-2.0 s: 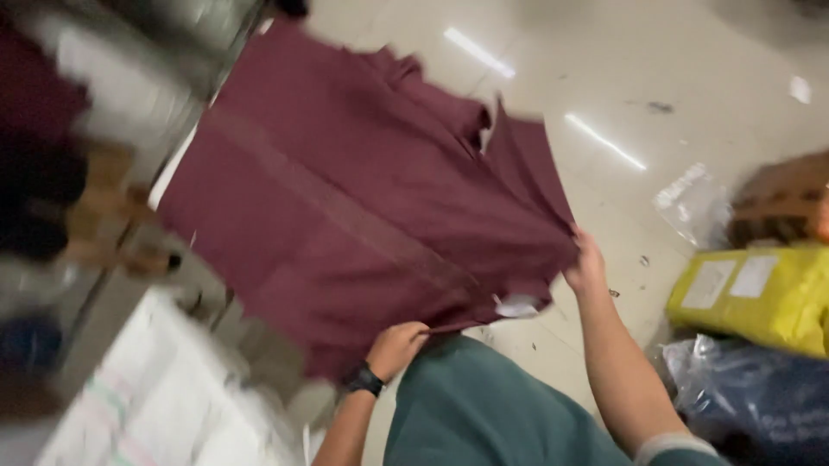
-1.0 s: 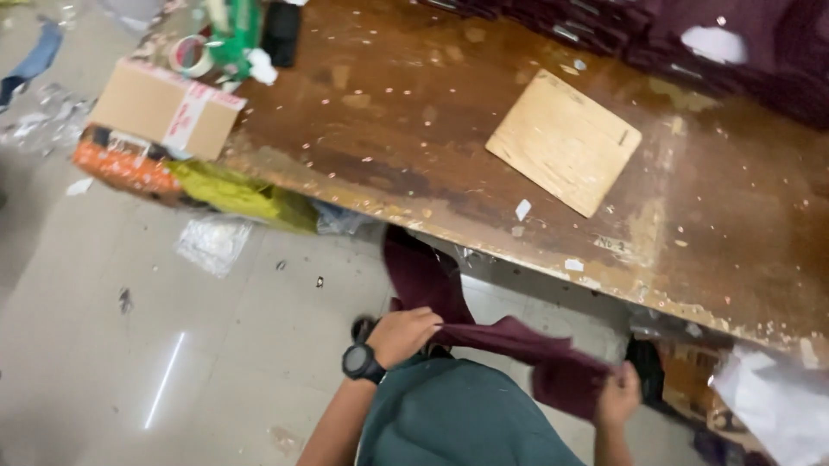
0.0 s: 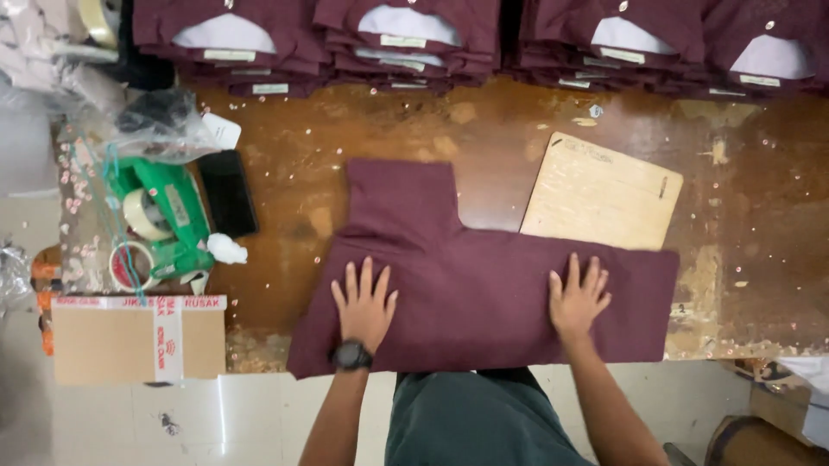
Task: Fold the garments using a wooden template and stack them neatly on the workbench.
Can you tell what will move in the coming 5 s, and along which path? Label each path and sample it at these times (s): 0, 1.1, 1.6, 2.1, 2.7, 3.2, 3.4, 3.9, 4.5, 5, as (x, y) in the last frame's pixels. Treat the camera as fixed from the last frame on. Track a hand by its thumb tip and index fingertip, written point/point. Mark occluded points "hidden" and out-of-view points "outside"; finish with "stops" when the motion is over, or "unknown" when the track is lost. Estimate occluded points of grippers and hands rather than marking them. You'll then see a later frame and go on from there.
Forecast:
maroon shirt: (473, 291) (512, 239) (484, 237) (473, 243) (477, 249) (474, 244) (473, 241) (488, 244) (506, 249) (500, 234)
left hand: (392, 290)/(386, 267) (392, 246)/(365, 231) (479, 260)/(469, 238) (477, 264)/(468, 242) (477, 265)/(468, 245) (476, 265)/(468, 243) (477, 265)/(468, 244) (478, 264)/(468, 243) (479, 263)/(469, 241) (485, 258)/(477, 238)
right hand: (550, 270)/(569, 251) (652, 265)/(679, 249) (554, 271)/(559, 265) (615, 295)/(627, 292) (665, 278)/(671, 262) (570, 267)/(587, 268) (568, 274)/(578, 272) (548, 300)/(555, 277) (573, 271)/(580, 248) (688, 213)/(690, 211)

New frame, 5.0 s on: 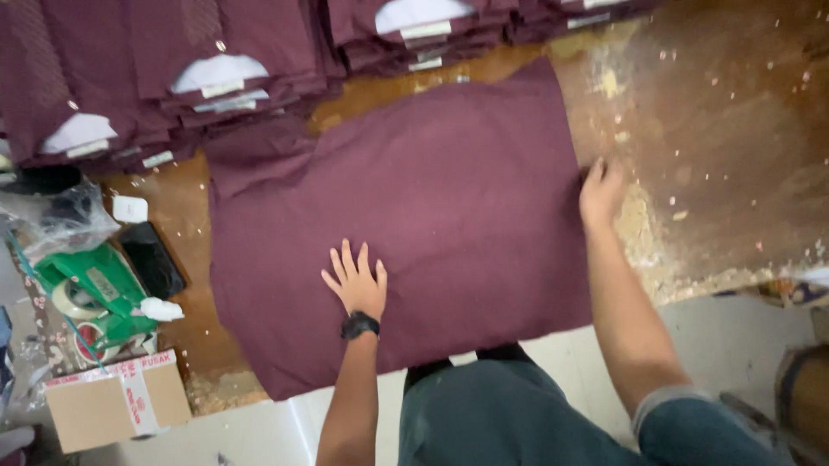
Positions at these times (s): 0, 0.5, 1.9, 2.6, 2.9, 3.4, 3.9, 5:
maroon shirt: (402, 233) (400, 243) (380, 265) (384, 253) (405, 280) (406, 229) (400, 219) (394, 257)
wooden folding board: hidden hidden (273, 293) (222, 293) stops
left hand: (380, 263)/(367, 245) (437, 244)/(419, 218) (225, 350)/(215, 337) (321, 401)/(312, 383) (293, 465)/(294, 447) (240, 288)/(222, 272) (321, 289)/(320, 277) (237, 305)/(211, 293)
right hand: (594, 158)/(600, 153) (537, 171)/(557, 164) (353, 309)/(351, 292) (526, 347)/(500, 329) (560, 365)/(564, 341) (552, 266)/(571, 256) (473, 268)/(478, 244) (562, 237)/(565, 222)

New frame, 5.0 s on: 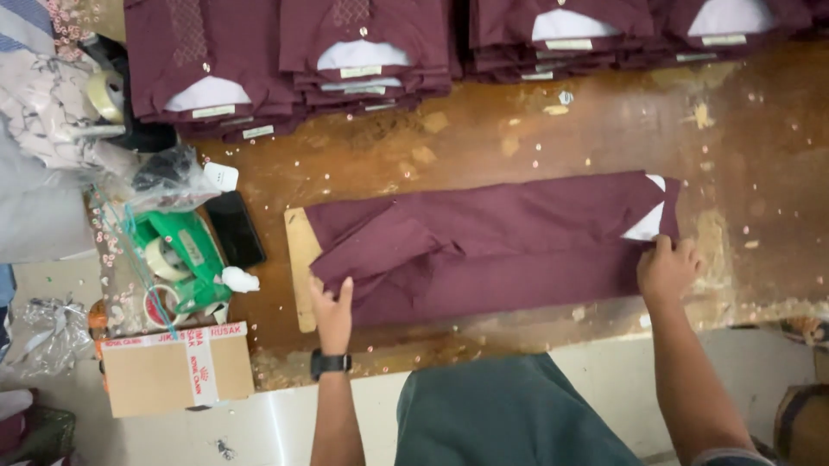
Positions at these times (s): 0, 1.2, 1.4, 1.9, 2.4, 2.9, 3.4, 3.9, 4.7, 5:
maroon shirt: (492, 252) (502, 255) (526, 250) (517, 251) (520, 250) (489, 247) (458, 258) (439, 258) (360, 272) (343, 287)
left hand: (347, 279)/(316, 265) (492, 243)/(476, 224) (516, 234)/(502, 216) (633, 258)/(625, 229) (638, 252)/(652, 233) (669, 299)/(671, 261) (516, 285)/(507, 284) (570, 314)/(539, 302) (329, 327)/(331, 332) (306, 338)/(304, 344)
right hand: (655, 254)/(658, 241) (666, 213)/(663, 215) (689, 227)/(685, 233) (666, 221)/(650, 216) (701, 201)/(704, 190) (648, 194)/(647, 179) (567, 232)/(551, 218) (561, 247)/(550, 249) (325, 231)/(324, 206) (336, 226)/(335, 206)

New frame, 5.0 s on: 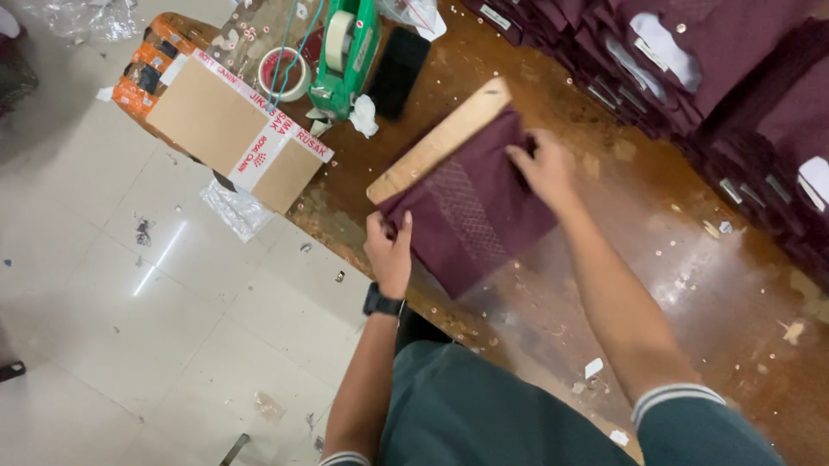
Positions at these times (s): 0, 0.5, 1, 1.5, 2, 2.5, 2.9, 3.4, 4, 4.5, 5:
maroon shirt: (466, 207) (487, 246) (503, 238) (499, 238) (476, 243) (640, 263) outside outside stops
wooden folding board: (438, 142) (517, 318) (536, 291) (613, 338) (675, 306) stops
left hand: (408, 218)/(389, 220) (448, 323)/(448, 310) (482, 318)/(476, 313) (474, 307)/(464, 308) (441, 300)/(427, 292) (594, 268)/(612, 233) outside (601, 272)/(615, 257) (509, 371)/(518, 346) outside outside
right hand: (510, 156)/(523, 139) (573, 279)/(565, 272) (543, 304)/(541, 299) (669, 381)/(671, 383) (533, 242)/(549, 231) (680, 274)/(677, 257) outside (581, 347)/(601, 327) (512, 357)/(516, 325) outside outside

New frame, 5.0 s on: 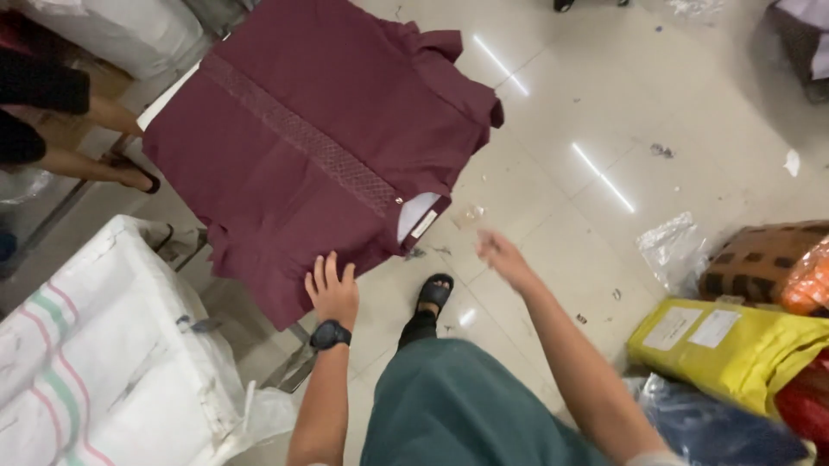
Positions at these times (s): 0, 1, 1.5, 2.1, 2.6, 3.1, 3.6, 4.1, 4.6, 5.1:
maroon shirt: (311, 142) (724, 453) outside outside outside outside outside outside stops
left hand: (348, 275)/(349, 263) (708, 464)/outside outside outside outside outside outside outside outside outside
right hand: (479, 245)/(481, 229) outside outside outside outside outside outside outside outside outside

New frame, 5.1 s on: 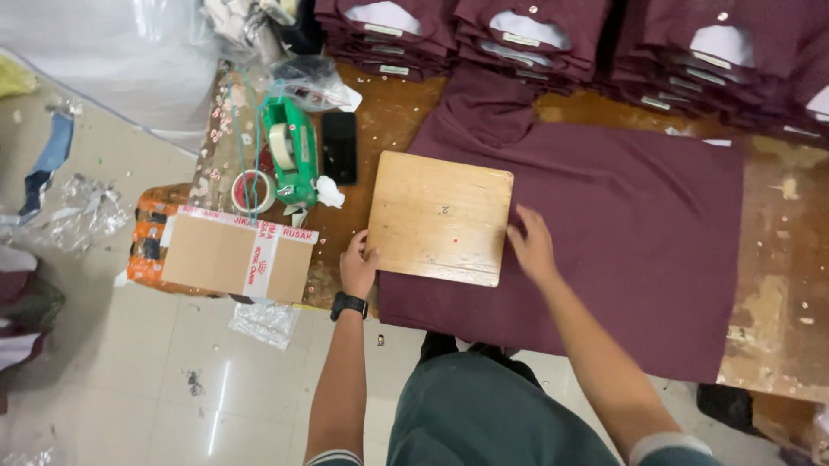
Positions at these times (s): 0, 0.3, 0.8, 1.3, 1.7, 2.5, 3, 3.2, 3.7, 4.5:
wooden folding board: (440, 217) (426, 205) stops
maroon shirt: (557, 233) (557, 233) (563, 241) (579, 250) (572, 218) (565, 221) (562, 247) (556, 249) (544, 250) (546, 250)
left hand: (378, 251)/(367, 232) (360, 284)/(345, 274) (411, 370)/(405, 357) (434, 307)/(410, 277) (438, 211)/(434, 192) (457, 93)/(432, 97) (455, 179)/(439, 166) (449, 233)/(442, 219) (539, 236)/(531, 218) (685, 305)/(680, 279)
right hand: (510, 229)/(518, 209) (626, 351)/(645, 341) (646, 381)/(614, 368) (728, 369)/(727, 364) (661, 279)/(678, 272) (704, 162)/(708, 140) (719, 224)/(723, 217) (713, 296)/(718, 284) (686, 282)/(697, 253) (716, 260)/(716, 234)

